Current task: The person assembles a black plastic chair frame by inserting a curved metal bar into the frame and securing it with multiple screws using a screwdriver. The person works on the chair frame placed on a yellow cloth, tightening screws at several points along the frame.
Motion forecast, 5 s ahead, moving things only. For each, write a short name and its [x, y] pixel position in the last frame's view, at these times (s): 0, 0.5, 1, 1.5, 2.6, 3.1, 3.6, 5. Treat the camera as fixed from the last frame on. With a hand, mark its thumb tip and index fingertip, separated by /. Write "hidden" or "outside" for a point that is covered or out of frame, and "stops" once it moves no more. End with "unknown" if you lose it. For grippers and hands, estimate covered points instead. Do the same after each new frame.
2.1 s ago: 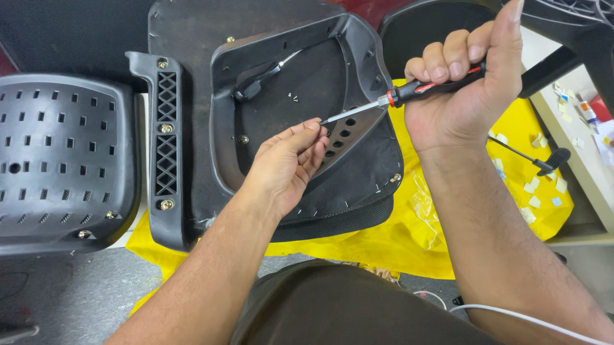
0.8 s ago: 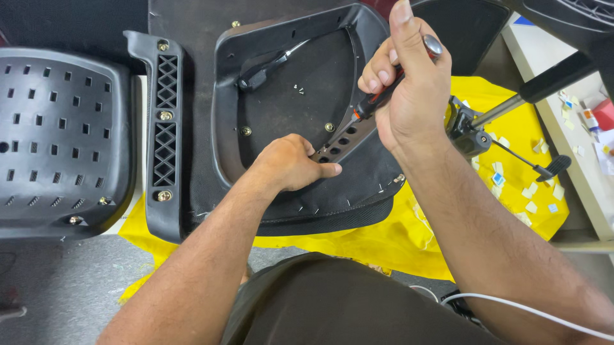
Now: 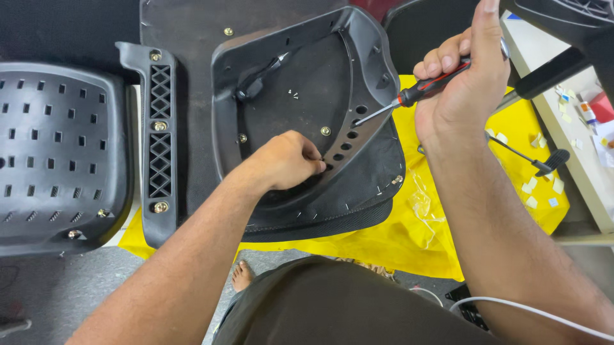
red and black screwdriver: [424, 89] [437, 98] [442, 100] [436, 100] [440, 89] [442, 92] [445, 88] [393, 121]
black plastic frame with perforated curved bar: [301, 98] [309, 109] [310, 106] [310, 106] [310, 106] [310, 106] [310, 106] [302, 108]
small screw: hidden hidden hidden [349, 133] [346, 117] [346, 110] [347, 113] [324, 166]
left hand: [322, 166]/[318, 163] [328, 150]/[334, 140] [333, 147]/[336, 139] [345, 131]/[347, 132] [340, 118]/[346, 115] [342, 114]/[346, 108] [341, 115]/[350, 106] [347, 181]/[324, 172]
right hand: [502, 9]/[472, 53] [519, 20]/[488, 61] [528, 30]/[493, 69] [529, 27]/[491, 70] [565, 28]/[502, 76] [585, 40]/[511, 83] [571, 31]/[511, 77] [445, 50]/[425, 89]

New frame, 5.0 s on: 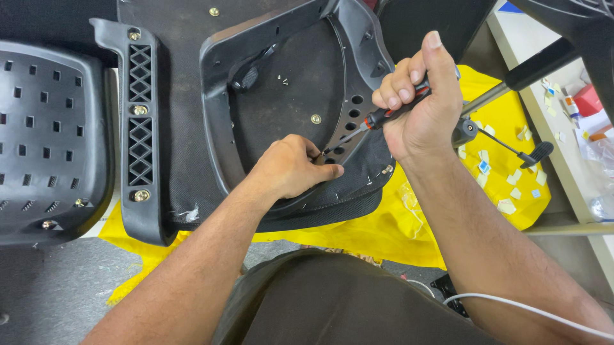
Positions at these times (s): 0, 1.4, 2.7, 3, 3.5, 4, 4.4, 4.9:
red and black screwdriver: [387, 113] [331, 79] [348, 91] [347, 91] [341, 88] [346, 92] stops
right hand: [443, 40]/[421, 81] [329, 79]/[334, 21] [354, 89]/[367, 32] [354, 84]/[361, 21] [344, 83]/[346, 28] [336, 63]/[358, 15] [350, 65]/[363, 10] [347, 68]/[355, 9]

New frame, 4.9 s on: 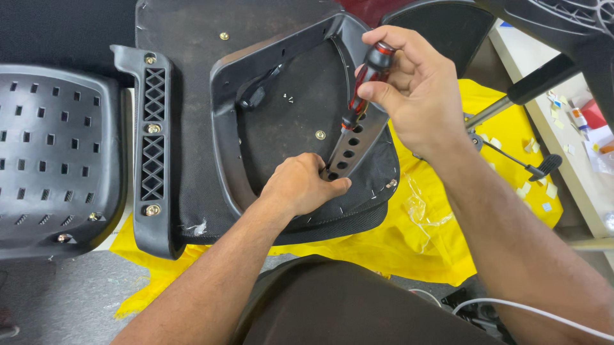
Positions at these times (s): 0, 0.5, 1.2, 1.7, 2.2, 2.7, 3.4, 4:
red and black screwdriver: [356, 105] [363, 111] [358, 117] [357, 114] [361, 117] [356, 116] [360, 119] [349, 124]
right hand: [357, 86]/[364, 32] [370, 62]/[373, 85] [359, 33]/[367, 75] [360, 37]/[368, 82] [387, 39]/[379, 87] [387, 33]/[369, 88] [377, 45]/[373, 84] [358, 47]/[369, 90]

